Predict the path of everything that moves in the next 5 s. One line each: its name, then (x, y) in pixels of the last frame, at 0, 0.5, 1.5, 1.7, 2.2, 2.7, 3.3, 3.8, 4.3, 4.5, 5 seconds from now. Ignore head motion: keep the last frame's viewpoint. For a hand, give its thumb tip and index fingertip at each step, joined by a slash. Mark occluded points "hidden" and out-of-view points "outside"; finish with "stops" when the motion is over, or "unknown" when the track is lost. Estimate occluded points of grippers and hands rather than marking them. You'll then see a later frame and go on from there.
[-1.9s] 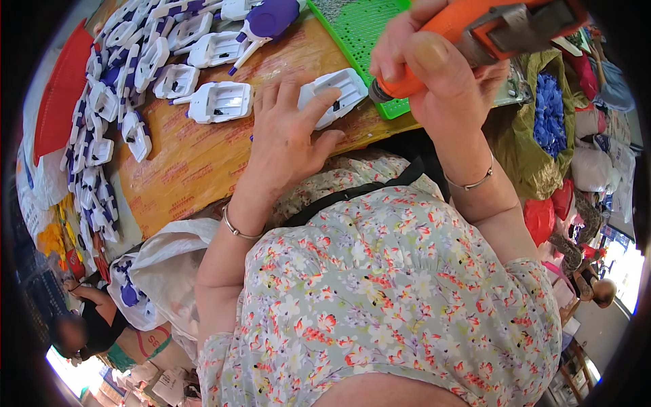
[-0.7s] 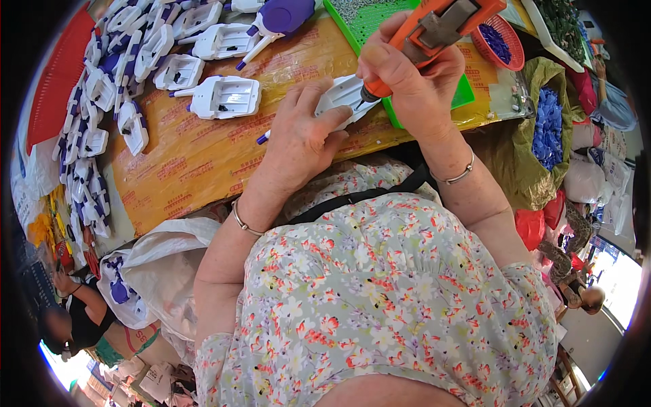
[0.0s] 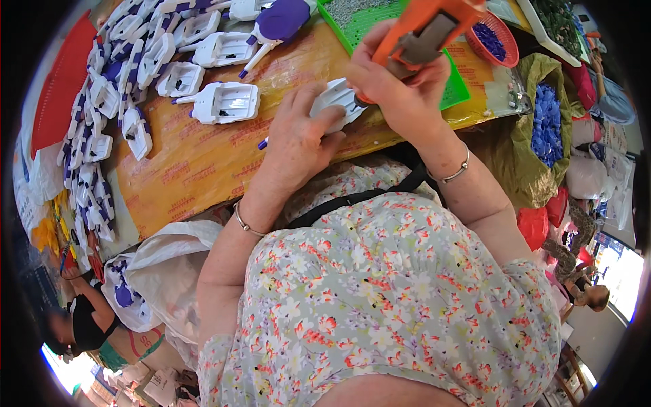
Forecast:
orange electric screwdriver: (419, 41) (469, 33) (494, 42) (475, 50) (451, 51) (407, 61) (485, 50) (493, 54) (465, 28) (479, 34) (470, 35)
white and purple plastic toy part: (329, 106) (337, 101) (342, 116) (336, 120) (329, 122) (325, 127) (278, 157) (231, 166) stops
white and purple plastic toy part: (220, 104) (220, 104) (220, 104) (220, 104) (220, 104) (220, 104) (220, 104) (176, 127) (310, 106) (321, 120) (327, 120)
left hand: (334, 138)/(340, 110) (331, 129)/(304, 109) (322, 144)/(329, 99) (330, 146)/(331, 104) (331, 145)/(334, 103) (335, 146)/(337, 110) (298, 168)/(296, 126) (185, 121)/(158, 107) (320, 96)/(291, 79) (319, 126)/(291, 100) (322, 141)/(317, 97)
right hand: (353, 64)/(365, 41) (426, 23)/(441, 18) (435, 41)/(450, 29) (412, 42)/(438, 12) (346, 96)/(372, 63) (325, 101)/(348, 84) (423, 72)/(418, 36) (430, 63)/(445, 43) (426, 30)/(449, 22) (452, 66)/(474, 57) (435, 64)/(460, 57)

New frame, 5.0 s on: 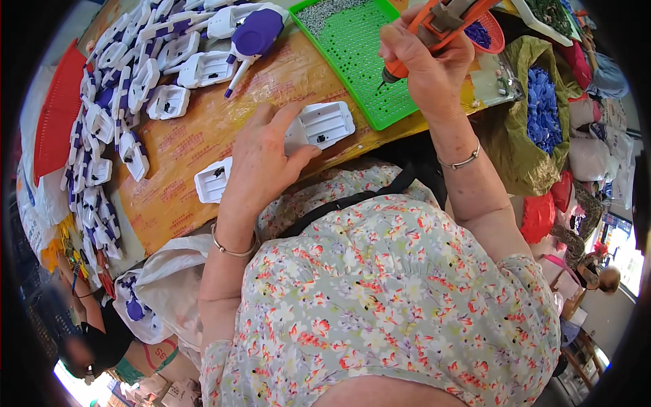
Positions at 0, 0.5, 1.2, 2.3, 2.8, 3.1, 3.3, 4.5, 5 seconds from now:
orange electric screwdriver: (439, 24) (438, 25) (372, 30) (450, 30) (446, 28) (475, 31) (427, 38) (475, 24) (451, 26)
white and purple plastic toy part: (310, 128) (321, 121) (324, 121) (320, 116) (318, 116) (321, 114) (322, 115) (303, 98) (290, 104)
left hand: (309, 149)/(299, 106) (321, 143)/(312, 103) (323, 143)/(315, 102) (321, 141)/(322, 127) (321, 139)/(320, 127) (325, 135)/(323, 124) (326, 138)/(326, 125) (322, 119)/(295, 108) (313, 123)/(285, 131)
right hand: (406, 61)/(432, 49) (406, 59)/(438, 15) (312, 62)/(322, 29) (410, 45)/(427, 35) (397, 31)/(411, 16) (400, 25)/(414, 8) (350, 45)/(373, 14) (396, 49)/(411, 16) (400, 24)/(417, 19)

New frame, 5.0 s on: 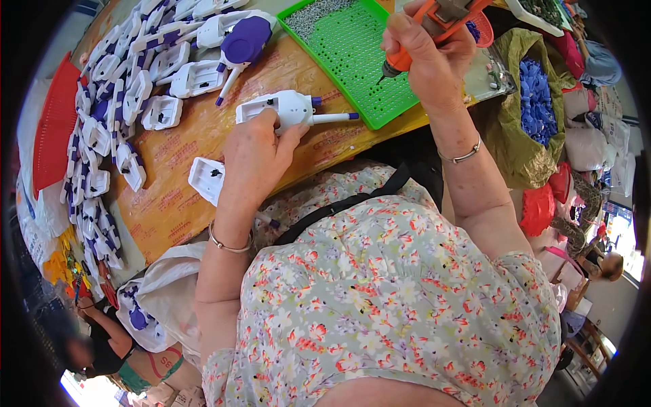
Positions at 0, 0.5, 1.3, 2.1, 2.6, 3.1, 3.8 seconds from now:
orange electric screwdriver: (435, 22) (430, 24) (373, 44) (350, 66) (476, 40) (477, 54) (444, 53)
white and purple plastic toy part: (213, 182) (213, 182) (213, 182) (213, 182) (213, 182) (213, 182) (235, 185)
white and purple plastic toy part: (281, 110) (286, 114) (305, 128) (299, 133) (305, 130) (263, 161) (233, 204)
left hand: (303, 127)/(277, 136) (293, 125)/(281, 94) (313, 145)/(311, 108) (312, 141)/(311, 115) (307, 145)/(305, 110) (273, 177)/(266, 145) (233, 227)/(218, 179)
right hand: (384, 24)/(400, 18) (382, 25)/(398, 15) (297, 157)/(319, 113) (279, 119)/(291, 101) (434, 76)/(413, 19) (414, 68)/(430, 35) (387, 71)/(399, 43)

